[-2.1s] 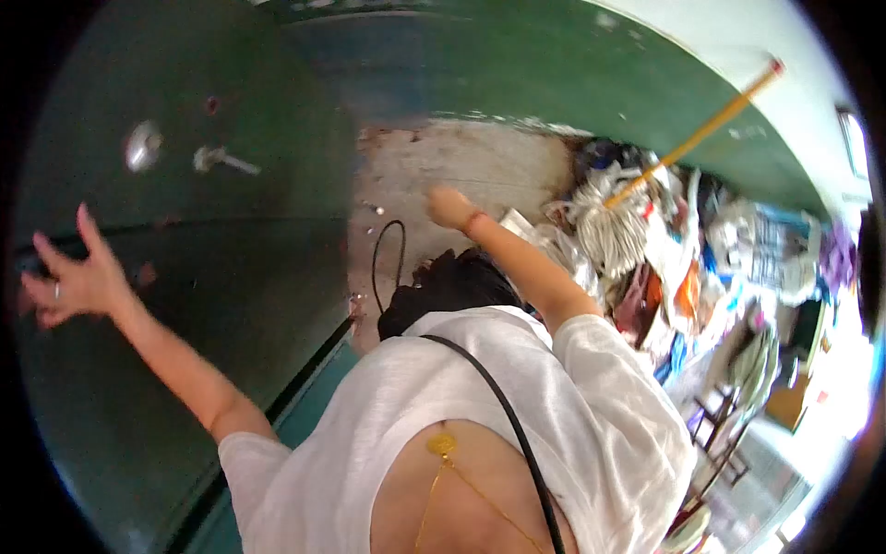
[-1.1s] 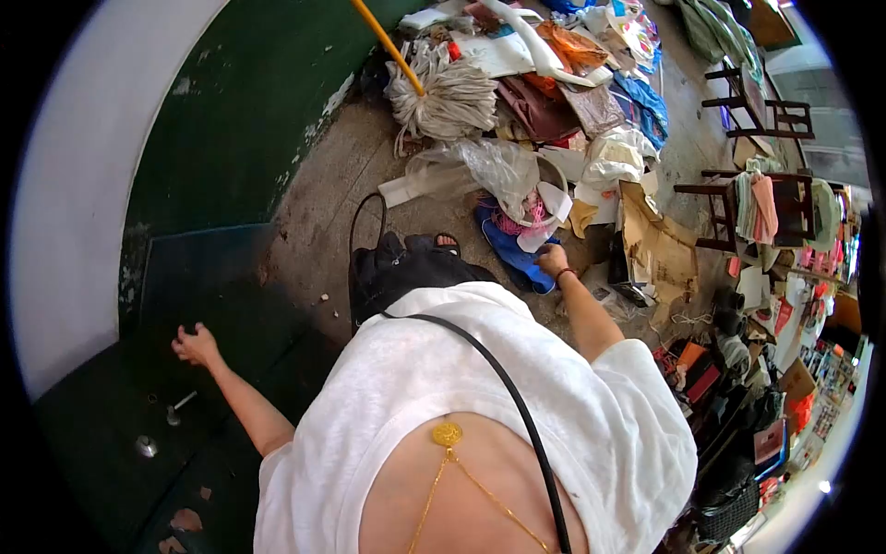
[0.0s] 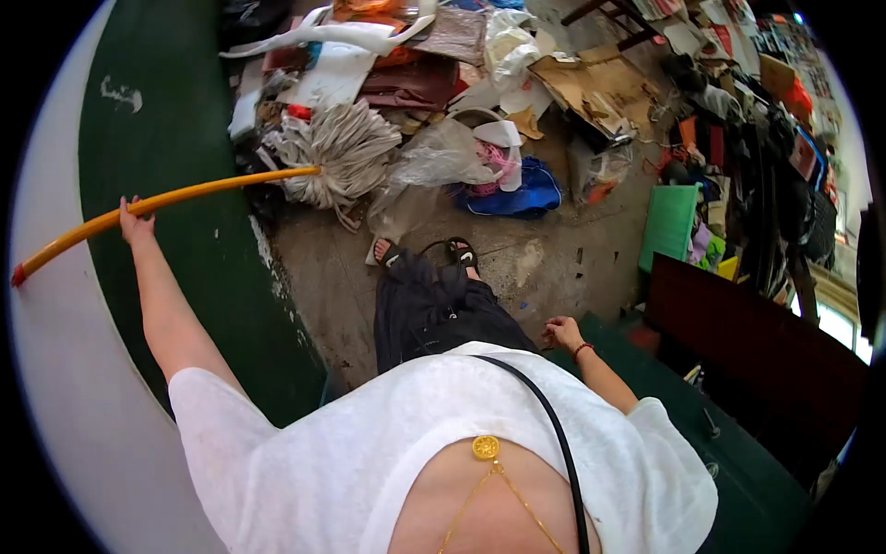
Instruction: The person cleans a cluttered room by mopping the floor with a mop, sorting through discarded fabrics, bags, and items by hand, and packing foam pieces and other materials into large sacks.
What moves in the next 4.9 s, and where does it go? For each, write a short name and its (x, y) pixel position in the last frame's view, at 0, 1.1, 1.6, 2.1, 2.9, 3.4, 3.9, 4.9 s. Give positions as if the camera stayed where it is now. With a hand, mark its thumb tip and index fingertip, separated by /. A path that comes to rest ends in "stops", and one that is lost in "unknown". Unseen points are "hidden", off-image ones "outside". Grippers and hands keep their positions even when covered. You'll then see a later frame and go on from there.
string mop with yellow handle: (221, 184) (446, 190) stops
flattened cardboard box: (598, 94) (598, 94) (598, 94) (598, 94) (605, 92) (643, 105) (622, 116) (618, 124)
left hand: (125, 196)/(130, 198) (242, 336)/(244, 344) (435, 187)/(431, 192) (567, 136)/(557, 137) (541, 210)/(533, 214) (555, 152)/(554, 156) (599, 143)/(590, 144) (628, 171)/(620, 173)
right hand: (548, 325)/(545, 325) (632, 288)/(628, 287) (647, 214)/(643, 215) (635, 151)/(626, 163) (624, 133)/(618, 135) (680, 145)/(675, 140) (647, 157)/(645, 166) (662, 170)/(661, 173)

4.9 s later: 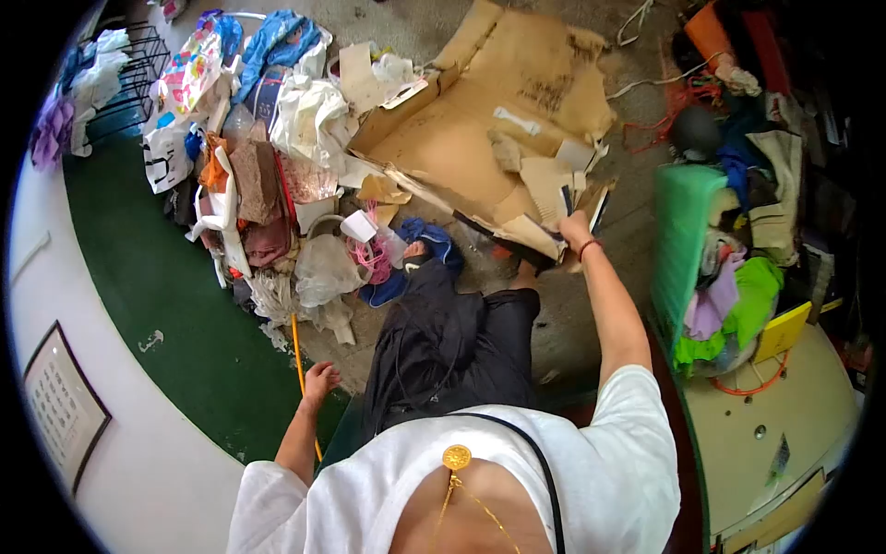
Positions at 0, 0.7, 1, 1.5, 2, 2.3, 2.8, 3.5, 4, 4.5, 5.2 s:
flattened cardboard box: (491, 132) (660, 40) outside hidden hidden hidden hidden hidden hidden hidden hidden
clear plastic bag of rubbish: (502, 219) (502, 219) (502, 219) (502, 219) (502, 219) (502, 219) (492, 195) (464, 210) (334, 108) (326, 35) (319, 40)
left hand: (330, 367)/(334, 363) (353, 332)/(357, 327) (319, 149)/(327, 145) (342, 144)/(349, 150) (725, 158)/(713, 164) (720, 207)/(716, 203) (769, 239)/(771, 234) (726, 273)/(726, 266) (647, 228)/(641, 221) (524, 179)/(531, 171) (317, 375)/(324, 368)
right hand: (560, 222)/(564, 225) (774, 145)/(760, 152) unknown

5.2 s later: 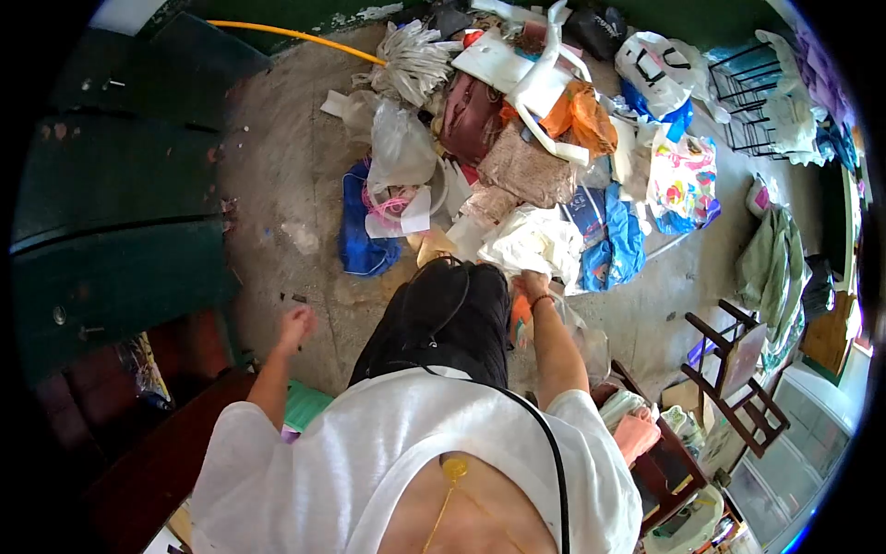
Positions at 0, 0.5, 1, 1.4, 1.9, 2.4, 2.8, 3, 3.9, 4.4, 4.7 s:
brown fabric bag: (526, 169) (524, 171) (551, 186) (598, 236) stops
maroon and clear printed bedding bag: (471, 118) (471, 118) (471, 118) (474, 112) (496, 123) (584, 93) (571, 132) (615, 166) (612, 209) (634, 175) (614, 135)
beige and clear bedding bag: hidden hidden (425, 53) (425, 53) (425, 53) (425, 53) (425, 53) (425, 53) (520, 100) (544, 40) (501, 24)
white foam board: (496, 62) (496, 62) (496, 62) (496, 62) (503, 65) (619, 47) (633, 78) stops
left hand: (308, 312)/(311, 311) (334, 362)/(343, 368) (387, 367)/(390, 374) (395, 364)/(402, 371) (384, 369)/(395, 375) (337, 347)/(349, 350) (329, 231)/(333, 234) (387, 167)/(387, 169) (478, 144)/(474, 146) (505, 87)/(495, 91) (445, 76)/(438, 71)
right hand: (525, 271)/(521, 273) (482, 184)/(483, 178) (523, 172)/(524, 173) (447, 125)/(442, 119) (471, 119)/(472, 119) (585, 100)/(583, 94) (651, 149)/(660, 137) (664, 220)/(679, 221) (625, 247)/(633, 263) (663, 223)/(664, 230) (642, 146)/(639, 156)

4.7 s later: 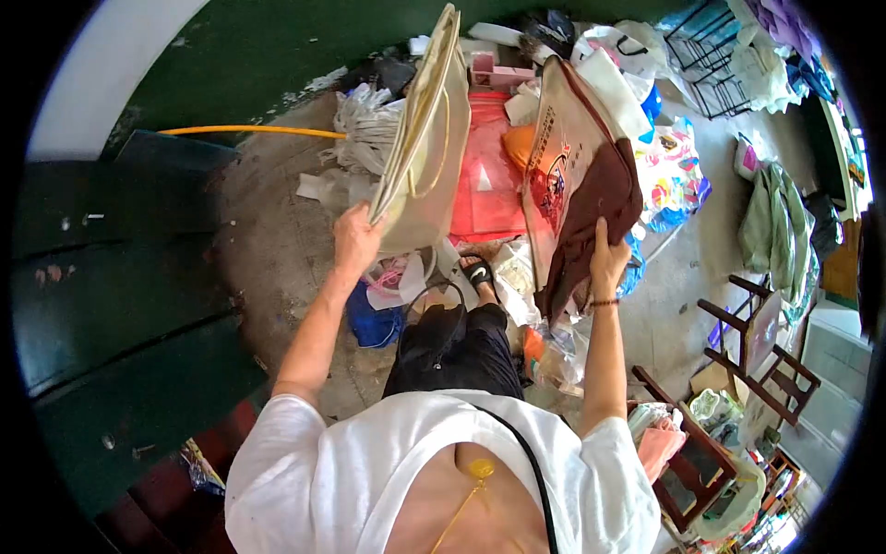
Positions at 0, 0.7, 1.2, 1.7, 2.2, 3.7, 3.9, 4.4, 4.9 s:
maroon and clear printed bedding bag: (579, 187) (493, 128) (473, 177) (490, 116) (446, 114) (315, 142) (332, 198) (465, 233) (536, 312)
beige and clear bedding bag: (422, 138) (482, 130) (460, 176) (432, 117) (390, 107) (253, 61) (288, 105) (456, 178) (540, 309)
red and clear bedding bag: (487, 169) (487, 169) (487, 169) (487, 169) (480, 181) (570, 223) (599, 273) (564, 334) (505, 326)
left hand: (384, 214)/(377, 208) (383, 252)/(392, 228) (388, 246)/(401, 232) (407, 173)/(380, 144) (397, 118)/(380, 113) (227, 215)/(211, 214) (244, 248)/(228, 247) (369, 264)/(353, 255) (459, 314)/(466, 307)
right hand: (603, 221)/(603, 227) (605, 106)/(594, 100) (543, 175)/(528, 172) (491, 87)/(482, 84) (482, 205)/(480, 207) (617, 253)/(614, 250) (601, 281)/(598, 281) (598, 362)/(593, 359) (544, 321)/(539, 316)

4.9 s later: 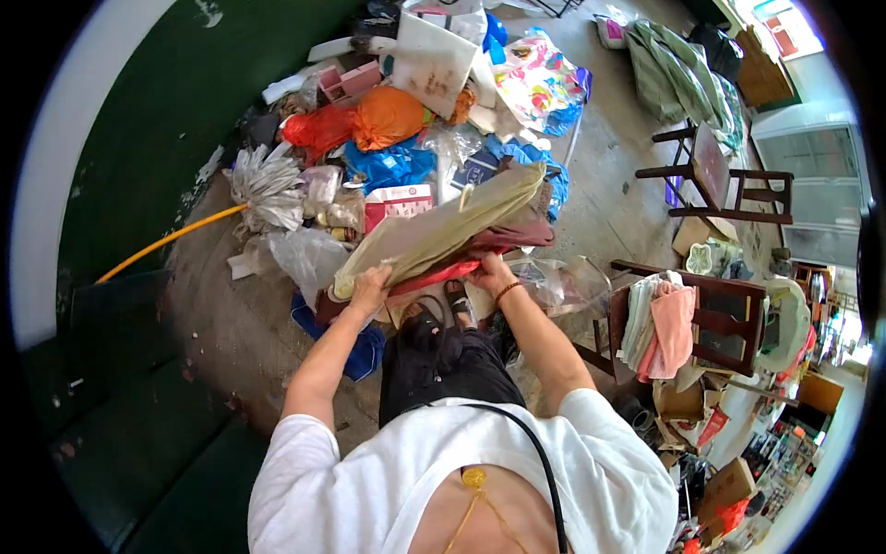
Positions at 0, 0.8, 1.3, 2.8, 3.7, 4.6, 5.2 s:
maroon and clear printed bedding bag: (464, 247) (526, 231) (684, 299) (626, 503) (624, 459) hidden hidden
beige and clear bedding bag: (443, 229) (490, 213) (518, 204) (600, 439) hidden hidden hidden
red and clear bedding bag: (440, 273) (499, 250) (524, 271) (583, 461) (579, 465) hidden hidden
left hand: (389, 283)/(390, 272) (439, 264)/(437, 243) (436, 254)/(437, 238) (557, 416)/(567, 413) (328, 437)/(325, 438) (359, 484)/(358, 483) (315, 505)/(319, 506)
right hand: (470, 248)/(464, 246) (518, 240)/(509, 245) (556, 338)/(543, 347) (561, 420)/(564, 414) (619, 508)/(623, 504) (565, 452)/(567, 441) (448, 453)/(447, 441)

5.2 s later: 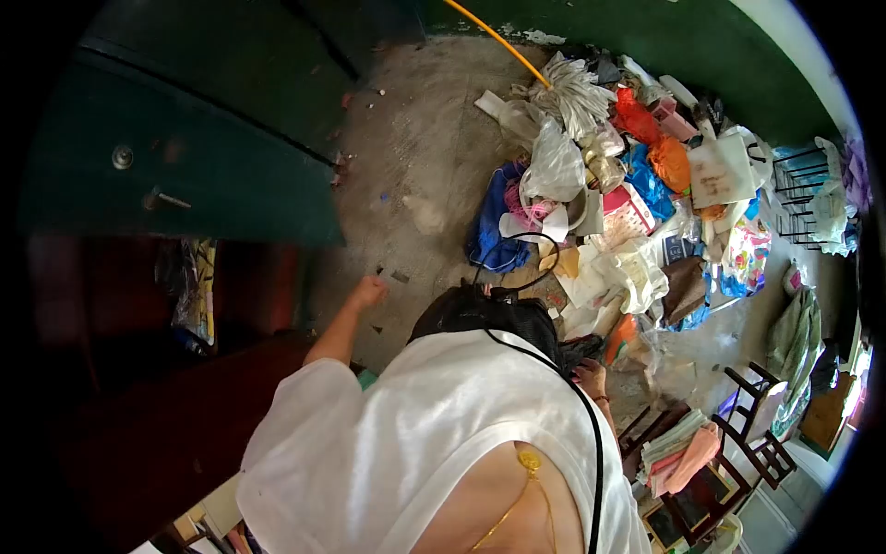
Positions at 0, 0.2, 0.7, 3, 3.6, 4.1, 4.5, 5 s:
dark green metal cabinet door: (346, 30) (346, 30) (346, 30) outside outside outside outside outside
left hand: (384, 287)/(384, 292) (389, 273)/(388, 277) (391, 187)/(391, 192) unknown
right hand: (579, 367)/(583, 359) (581, 353)/(582, 347) (612, 235)/(610, 235) outside outside outside unknown

